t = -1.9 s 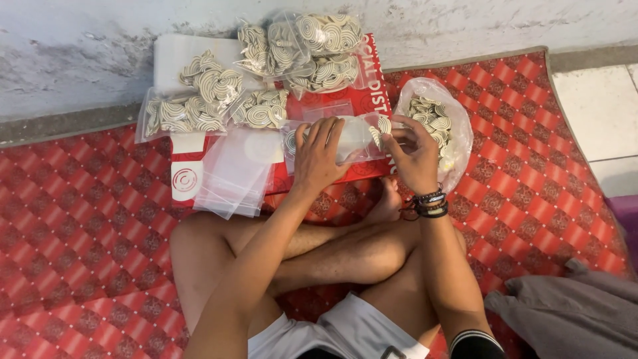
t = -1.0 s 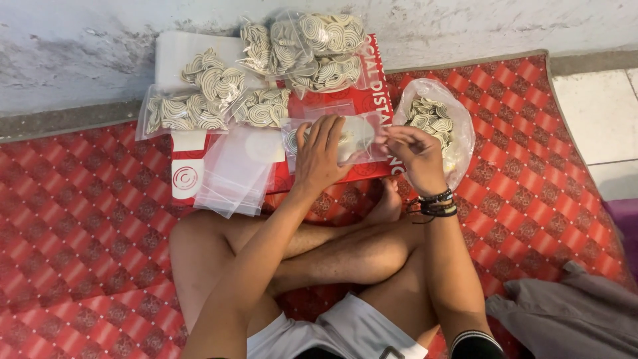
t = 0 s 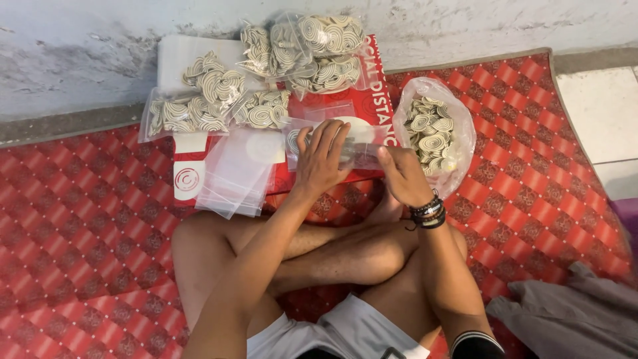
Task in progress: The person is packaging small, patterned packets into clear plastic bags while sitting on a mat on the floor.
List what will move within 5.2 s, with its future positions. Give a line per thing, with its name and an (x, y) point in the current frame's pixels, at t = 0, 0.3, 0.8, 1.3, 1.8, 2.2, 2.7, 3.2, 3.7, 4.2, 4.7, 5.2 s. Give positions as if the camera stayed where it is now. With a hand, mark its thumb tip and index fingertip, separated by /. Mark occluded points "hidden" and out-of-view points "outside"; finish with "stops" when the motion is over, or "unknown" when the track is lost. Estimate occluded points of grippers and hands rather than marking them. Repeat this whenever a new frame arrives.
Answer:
cream spiral-patterned piece: hidden hidden hidden hidden hidden hidden hidden hidden hidden hidden (416, 123) (389, 132)
right hand: (385, 149)/(384, 175) (381, 147)/(381, 182) (425, 125)/(412, 130) (402, 163)/(404, 160) (398, 153)/(399, 153) (399, 150)/(400, 150) (400, 151)/(401, 150) (398, 147)/(399, 145) (404, 146)/(405, 143) (407, 144)/(407, 141) (412, 132)/(419, 123) (385, 136)/(392, 127)

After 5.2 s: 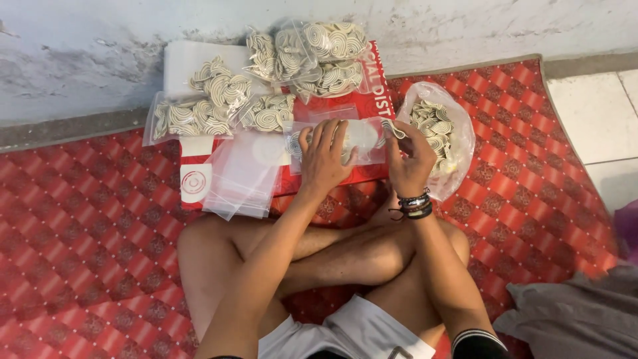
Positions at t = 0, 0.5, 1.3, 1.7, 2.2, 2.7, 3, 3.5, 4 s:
cream spiral-patterned piece: (394, 129) (391, 126) (348, 148) (346, 150) hidden hidden hidden hidden hidden
left hand: (356, 145)/(346, 121) (354, 146)/(345, 120) (351, 153)/(344, 119) (344, 155)/(346, 121) (352, 152)/(350, 125) (358, 150)/(349, 125) stops
right hand: (389, 133)/(397, 124) (400, 129)/(396, 124) (379, 143)/(370, 157) (368, 151)/(364, 145) (375, 152)/(365, 159) (413, 154)/(410, 140) (407, 152)/(403, 141) (406, 150)/(403, 146) (408, 149)/(406, 151)

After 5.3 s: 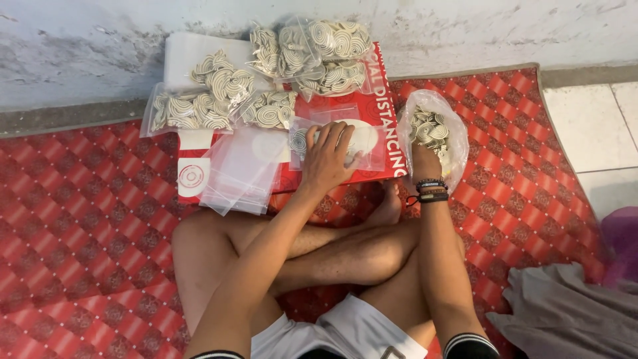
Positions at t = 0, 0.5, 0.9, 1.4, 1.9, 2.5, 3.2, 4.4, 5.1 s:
cream spiral-patterned piece: hidden hidden hidden hidden hidden (430, 135) (385, 142) (353, 147) hidden
right hand: (412, 155)/(410, 154) (406, 155)/(406, 155) (409, 154)/(408, 152) (406, 153)/(406, 148) (407, 151)/(407, 143) (423, 144)/(432, 131) (379, 154)/(388, 137) (368, 153)/(365, 141) (370, 150)/(354, 146)

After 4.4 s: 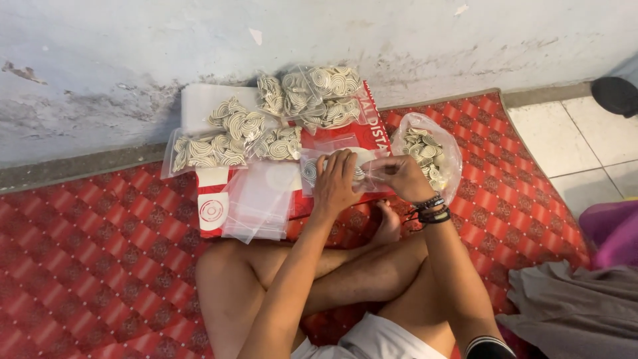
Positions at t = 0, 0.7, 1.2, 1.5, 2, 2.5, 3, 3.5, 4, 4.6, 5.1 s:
right hand: (373, 178)/(369, 167) (376, 175)/(361, 172) (374, 156)/(368, 175) (430, 149)/(422, 165) (399, 170)/(401, 159) (403, 170)/(405, 169) (400, 169)/(400, 168) (398, 171)/(399, 164) (408, 162)/(413, 160) (407, 163)/(411, 158) (407, 160)/(404, 157)

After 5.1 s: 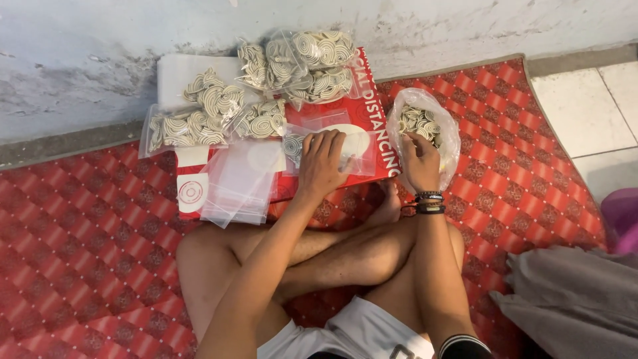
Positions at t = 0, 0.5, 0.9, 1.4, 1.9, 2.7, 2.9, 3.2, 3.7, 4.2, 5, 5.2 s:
cream spiral-patterned piece: hidden hidden hidden hidden (404, 129) (362, 151) (357, 150) (355, 149) (349, 152) (346, 156) hidden hidden
left hand: (354, 154)/(344, 133) (353, 154)/(343, 133) (353, 154)/(344, 133) (353, 154)/(343, 133) (352, 153)/(342, 131) (350, 150)/(340, 128) (349, 152)/(340, 128) (350, 151)/(341, 129) (349, 156)/(342, 131) (347, 157)/(342, 131) (338, 159)/(347, 135) (338, 158)/(348, 137)
right hand: (409, 139)/(406, 134) (403, 142)/(400, 129) (399, 143)/(404, 127) (407, 141)/(403, 142) (414, 138)/(413, 131) (375, 155)/(369, 147) (376, 157)/(376, 143) (380, 154)/(380, 147) (372, 156)/(374, 144) (375, 152)/(369, 151) (369, 147)/(352, 166) (368, 150)/(351, 165)

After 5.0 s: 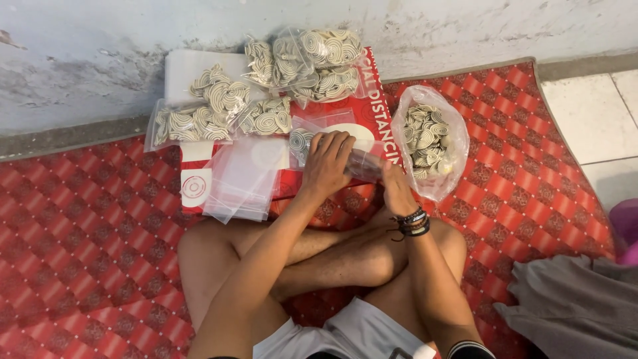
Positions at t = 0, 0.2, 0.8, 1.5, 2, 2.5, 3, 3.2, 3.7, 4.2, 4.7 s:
cream spiral-patterned piece: hidden hidden hidden hidden hidden hidden hidden hidden (423, 140) (415, 143) (366, 155)
left hand: (345, 161)/(355, 137) (345, 160)/(356, 139) (361, 157)/(354, 136) stops
right hand: (378, 150)/(359, 169) (376, 153)/(358, 167) (418, 154)/(419, 139) (404, 166)/(408, 151) (407, 166)/(409, 156) (410, 156)/(411, 147) (417, 156)/(422, 143) (413, 160)/(415, 150) (420, 145)/(425, 140) (421, 145)/(428, 142) (376, 155)/(377, 152)

